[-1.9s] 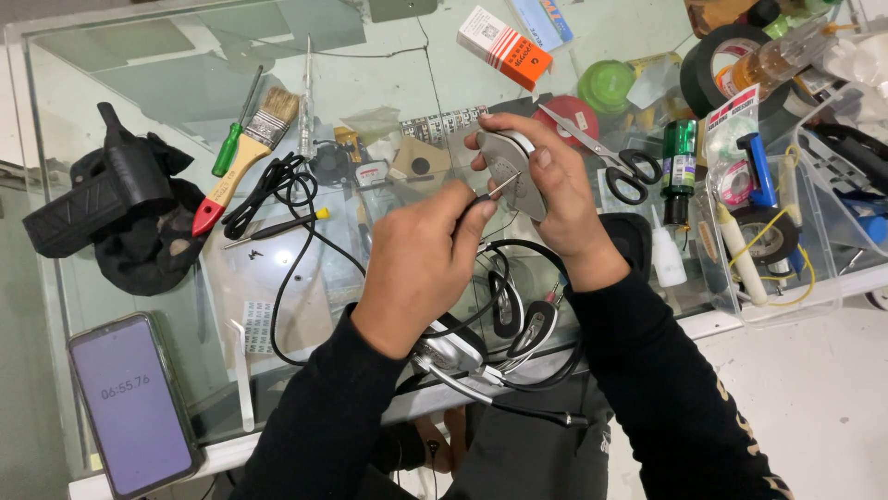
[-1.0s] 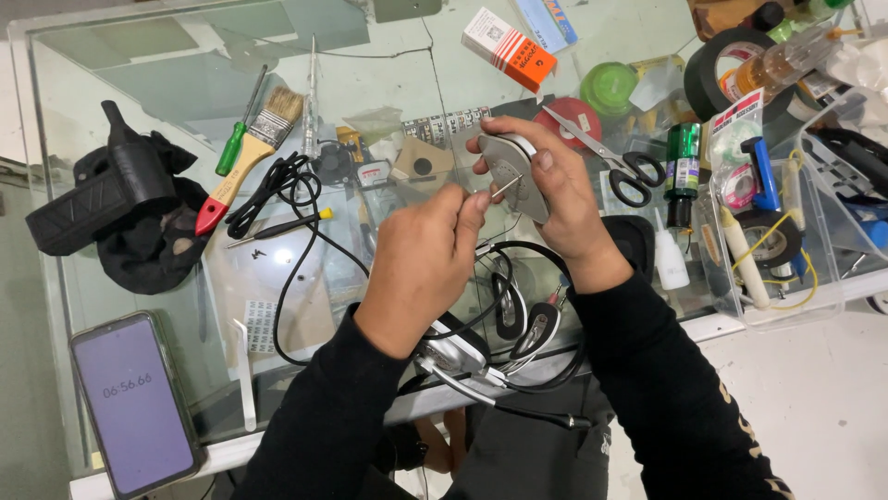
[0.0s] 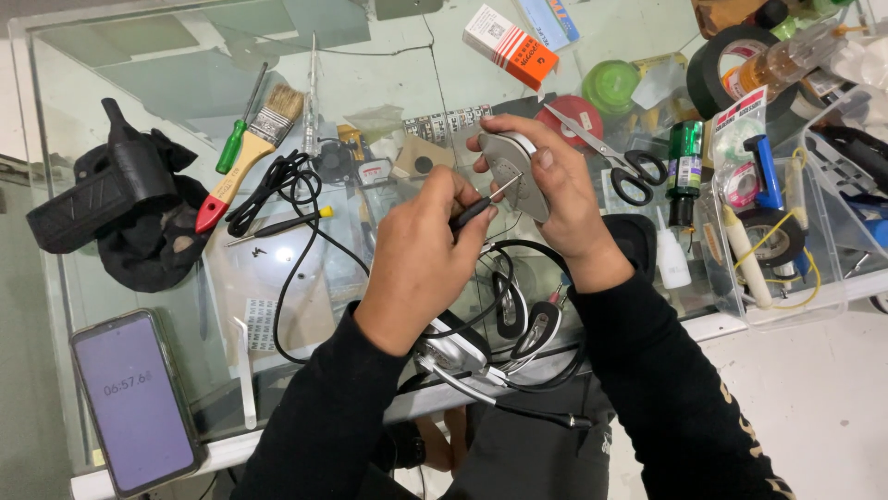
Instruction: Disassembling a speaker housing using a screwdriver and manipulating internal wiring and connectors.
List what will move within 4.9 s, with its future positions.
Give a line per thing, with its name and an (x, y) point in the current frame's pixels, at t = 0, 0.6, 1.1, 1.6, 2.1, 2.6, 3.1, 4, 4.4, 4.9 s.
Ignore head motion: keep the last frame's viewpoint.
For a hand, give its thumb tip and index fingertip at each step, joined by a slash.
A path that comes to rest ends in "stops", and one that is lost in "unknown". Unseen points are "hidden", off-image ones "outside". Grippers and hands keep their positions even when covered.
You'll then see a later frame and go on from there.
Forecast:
black-handled screwdriver: (476, 208) (491, 196) (490, 196) (478, 206) (446, 185) (410, 172) (446, 192) (395, 175) (388, 177) (373, 161)
gray speaker housing: (518, 169) (517, 171) (517, 171) (519, 170) (525, 167) (499, 169) (488, 173) (520, 169) stops
perforated gray speaker cover: (511, 176) (511, 178) (510, 178) (512, 175) (511, 167) (490, 172) (475, 175) (425, 152) (409, 160) (415, 182)
left hand: (489, 209)/(471, 207) (485, 197)/(472, 227) (483, 199)/(475, 224) (489, 206)/(474, 204) (490, 191)/(449, 212) (427, 159)/(432, 169) (506, 207)/(459, 162) (447, 176)/(395, 142) (430, 194)/(374, 149) (391, 152)/(403, 160)
right hand: (541, 152)/(486, 122) (541, 151)/(486, 123) (541, 151)/(485, 122) (544, 151)/(488, 120) (555, 150)/(506, 99) (497, 148)/(479, 108) (502, 158)/(478, 117) (566, 123)/(493, 104) (565, 121)/(499, 108) (558, 117)/(533, 121)

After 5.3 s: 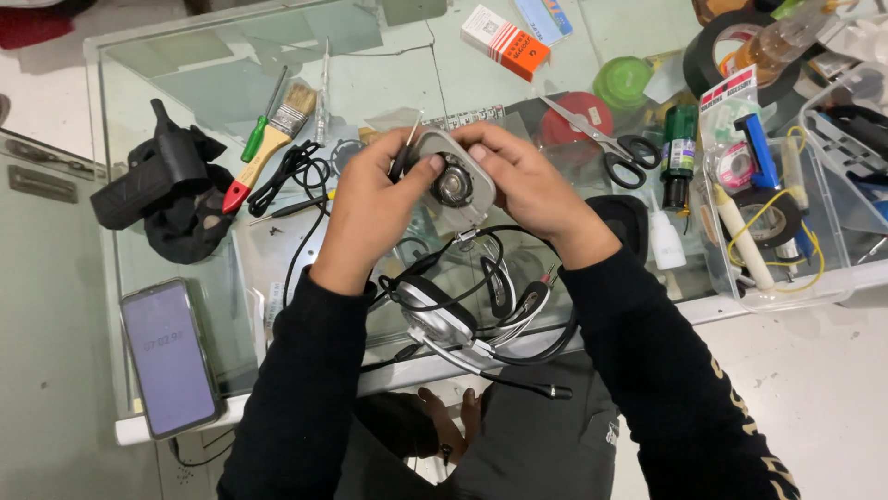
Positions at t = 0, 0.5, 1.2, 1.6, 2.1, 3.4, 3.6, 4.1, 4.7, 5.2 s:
black-handled screwdriver: (401, 158) (334, 237) (326, 240) (332, 239) (345, 211) (435, 218) (439, 232) (435, 249) (424, 249) (435, 244)
gray speaker housing: (451, 181) (385, 220) (370, 219) (372, 217) (380, 205) stops
silver and black headset with cable: (486, 303) (487, 302) (486, 283) (488, 286) (488, 282) (493, 292) (492, 293) (487, 300) stops
left hand: (437, 159)/(435, 133) (359, 231)/(340, 232) (343, 235)/(330, 231) (347, 233)/(326, 224) (372, 204)/(355, 195) (460, 235)/(472, 203) (464, 242)/(479, 213) (462, 259)/(475, 220) (452, 244)/(467, 222) (453, 243)/(468, 215)
right hand: (478, 148)/(451, 138) (483, 235)/(467, 226) (485, 202)/(476, 200) (494, 205)/(489, 198) (494, 194)/(488, 189) (499, 217)/(494, 212) (503, 223)/(498, 218) (481, 246)/(484, 237) (505, 232)/(499, 230) (499, 217)/(489, 217)

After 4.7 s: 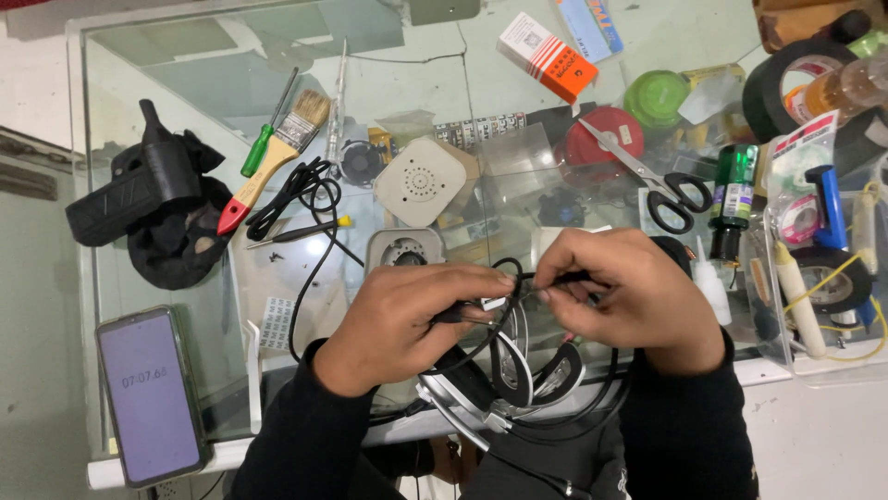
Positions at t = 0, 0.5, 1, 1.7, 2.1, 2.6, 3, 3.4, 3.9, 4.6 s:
black-handled screwdriver: (455, 314) (467, 308) (461, 309) (454, 288) (460, 284) (461, 289) (453, 276) (451, 274) (460, 308) (458, 320)
silver and black headset with cable: (508, 368) (515, 369) (518, 370) (518, 365) (525, 357) (518, 361) (516, 354) (508, 349) (516, 351) (518, 349)
left hand: (486, 309)/(509, 289) (487, 305)/(510, 280) (488, 308)/(510, 283) (492, 296)/(493, 260) (488, 293)/(487, 262) (493, 300)/(495, 263) (482, 287)/(484, 256) (479, 279)/(484, 250) (491, 292)/(488, 265) (490, 295)/(494, 265)
right hand: (545, 293)/(541, 292) (542, 278)/(532, 280) (539, 279)/(532, 281) (539, 263)/(533, 264) (525, 277)/(526, 268) (521, 278)/(520, 255) (528, 264)/(521, 236) (524, 254)/(519, 250) (528, 265)/(539, 266) (534, 278)/(539, 277)

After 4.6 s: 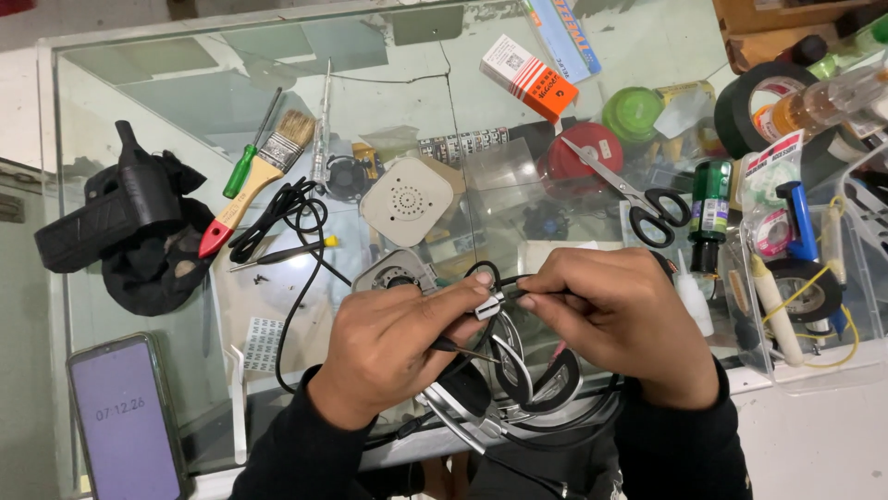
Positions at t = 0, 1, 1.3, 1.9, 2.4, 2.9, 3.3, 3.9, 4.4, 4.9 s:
black-handled screwdriver: (447, 344) (456, 313) (460, 329) (474, 304) (491, 245) (476, 257) (242, 304) (270, 293) (456, 255) (465, 247)
silver and black headset with cable: (508, 372) (510, 375) (510, 385) (521, 387) (509, 340) (506, 357) (494, 342) (494, 357) (510, 354) (512, 345)
left hand: (478, 318)/(482, 288) (487, 314)/(481, 277) (471, 316)/(481, 292) (482, 313)/(496, 278) (487, 264)/(485, 223) (492, 276)/(454, 195) (244, 307)/(251, 292) (289, 298)/(284, 278) (476, 274)/(475, 261) (476, 273)/(478, 263)
right hand: (521, 300)/(526, 299) (508, 290)/(520, 296) (505, 298)/(510, 300) (511, 307)/(489, 278) (515, 246)/(498, 225) (505, 264)/(488, 267) (503, 257)/(494, 247) (504, 261)/(497, 255) (505, 256)/(504, 248) (514, 251)/(511, 246)

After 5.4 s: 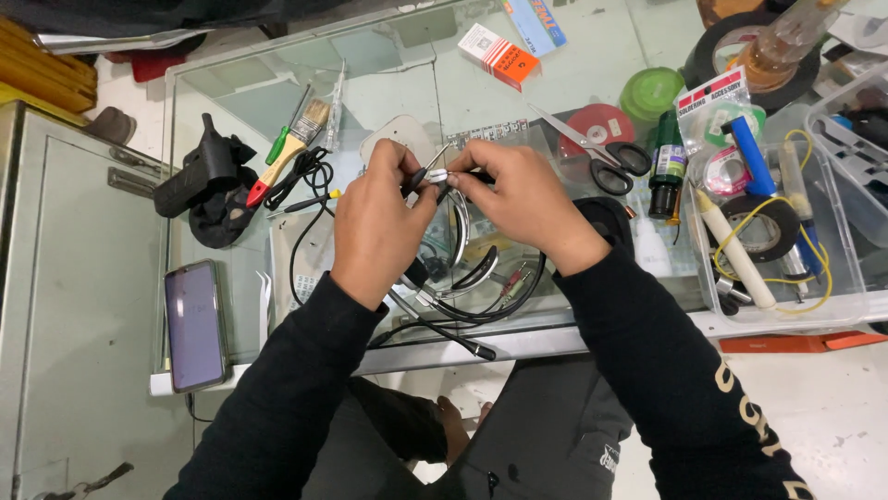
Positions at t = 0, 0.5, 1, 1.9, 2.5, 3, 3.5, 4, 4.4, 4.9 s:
black-handled screwdriver: (416, 179) (445, 194) (402, 199) (426, 230) (430, 224) (425, 228) (416, 229) (426, 216) (422, 218) (422, 222)
left hand: (428, 195)/(411, 174) (431, 196)/(428, 196) (413, 210)/(431, 187) (418, 242)/(426, 237) (418, 235)/(435, 233) (412, 234)/(442, 245) (421, 231)/(420, 234) (415, 222)/(429, 225) (407, 223)/(436, 235) (427, 215)/(429, 218)
right hand: (454, 179)/(449, 176) (455, 180)/(455, 181) (458, 181)/(454, 179) (451, 181)/(444, 177) (454, 181)/(447, 176) (448, 182)/(443, 176) (445, 180)/(435, 170) (448, 177)/(437, 169) (448, 177)/(429, 165) (441, 181)/(426, 164)

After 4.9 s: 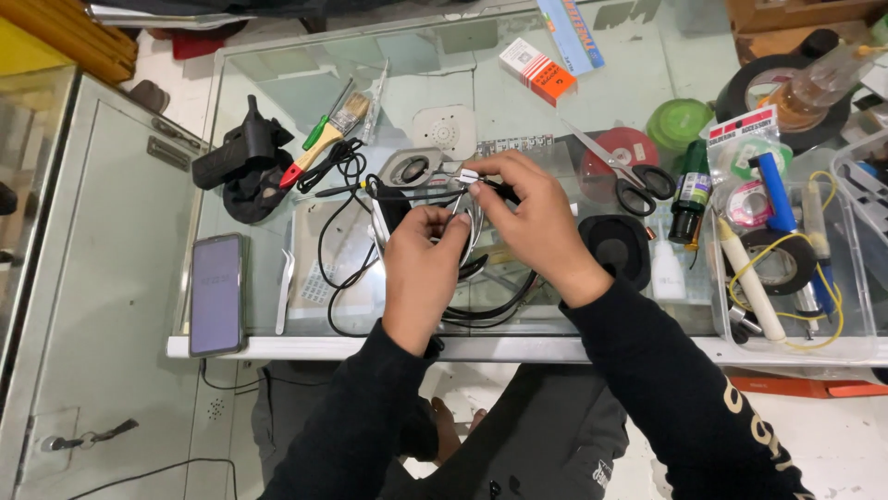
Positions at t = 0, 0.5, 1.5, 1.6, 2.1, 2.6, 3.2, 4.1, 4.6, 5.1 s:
black-handled screwdriver: (450, 219) (451, 237) (448, 230) (447, 228) (450, 228) (442, 241) (452, 226) (451, 227) (452, 223) (447, 235)
left hand: (456, 213)/(457, 217) (444, 226)/(462, 218) (441, 235)/(462, 250) (438, 233)/(449, 248) (442, 219)/(455, 238) (445, 216)/(454, 243) (441, 226)/(459, 245) (439, 223)/(463, 259) (439, 220)/(460, 254) (444, 220)/(462, 243)
right hand: (475, 183)/(463, 165) (467, 191)/(450, 178) (464, 192)/(450, 172) (466, 198)/(452, 182) (481, 180)/(465, 160) stops

